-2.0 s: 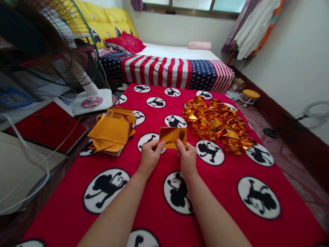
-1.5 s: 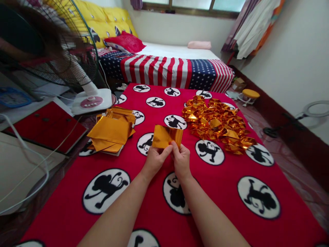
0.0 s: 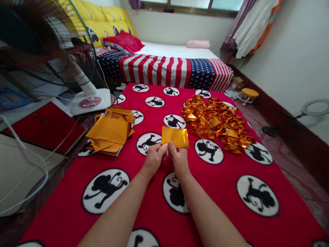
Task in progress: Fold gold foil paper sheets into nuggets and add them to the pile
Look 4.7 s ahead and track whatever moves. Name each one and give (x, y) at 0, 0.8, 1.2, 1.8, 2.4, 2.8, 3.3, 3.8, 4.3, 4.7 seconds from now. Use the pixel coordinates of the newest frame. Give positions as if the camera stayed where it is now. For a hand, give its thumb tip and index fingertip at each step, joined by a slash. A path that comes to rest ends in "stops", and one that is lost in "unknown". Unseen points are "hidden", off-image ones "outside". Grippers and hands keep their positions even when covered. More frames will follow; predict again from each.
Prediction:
gold foil paper sheet: (175, 137) (160, 135) (169, 143) (166, 144) (169, 150) (167, 150) (165, 153) stops
left hand: (168, 144)/(165, 157) (165, 143)/(162, 156) (147, 134)/(154, 139) (159, 139)/(157, 134) (161, 141)/(160, 141) (164, 142)/(162, 141) (164, 142)/(163, 140) (164, 142)/(163, 141) (163, 142)/(163, 142) (165, 144)/(166, 144)
right hand: (169, 142)/(171, 155) (171, 142)/(172, 155) (182, 140)/(184, 153) (178, 143)/(181, 156) (183, 138)/(171, 142) (178, 140)/(169, 144) (171, 144)/(170, 149) (169, 144)/(169, 149) stops

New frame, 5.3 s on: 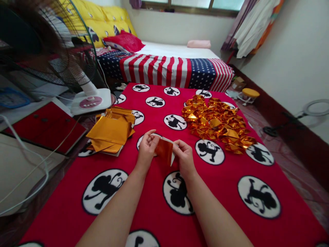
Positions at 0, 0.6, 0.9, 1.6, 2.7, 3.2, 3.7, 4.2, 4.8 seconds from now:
gold foil paper sheet: (164, 149) (166, 144) (165, 144) (165, 138) (166, 142) (165, 140) stops
left hand: (158, 136)/(156, 131) (161, 140)/(159, 139) (159, 138)/(158, 140) (157, 137)/(154, 134) (158, 148)/(159, 142) (157, 150)/(160, 145) (161, 148)/(164, 146) (162, 143)/(160, 133) (162, 146)/(160, 143)
right hand: (172, 144)/(172, 149) (182, 141)/(176, 146) (175, 141)/(174, 146) (177, 141)/(182, 135) (179, 147)/(174, 146) (173, 148)/(170, 151) (171, 147)/(168, 147) (171, 143)/(174, 136) (173, 147)/(175, 149)

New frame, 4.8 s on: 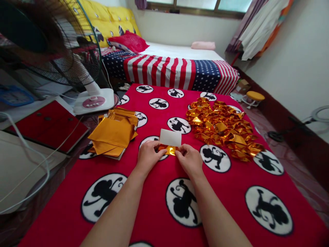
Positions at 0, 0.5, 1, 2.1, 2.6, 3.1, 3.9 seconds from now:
left hand: (166, 151)/(163, 148) (163, 146)/(162, 151) (161, 146)/(159, 152) (160, 147)/(155, 154) (160, 147)/(155, 154) (160, 148)/(155, 154) (163, 150)/(163, 151)

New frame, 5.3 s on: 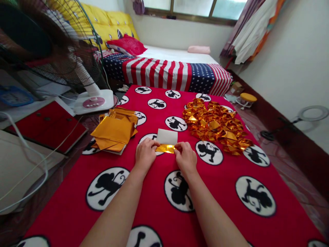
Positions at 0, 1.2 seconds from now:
left hand: (155, 146)/(159, 146) (163, 147)/(159, 147)

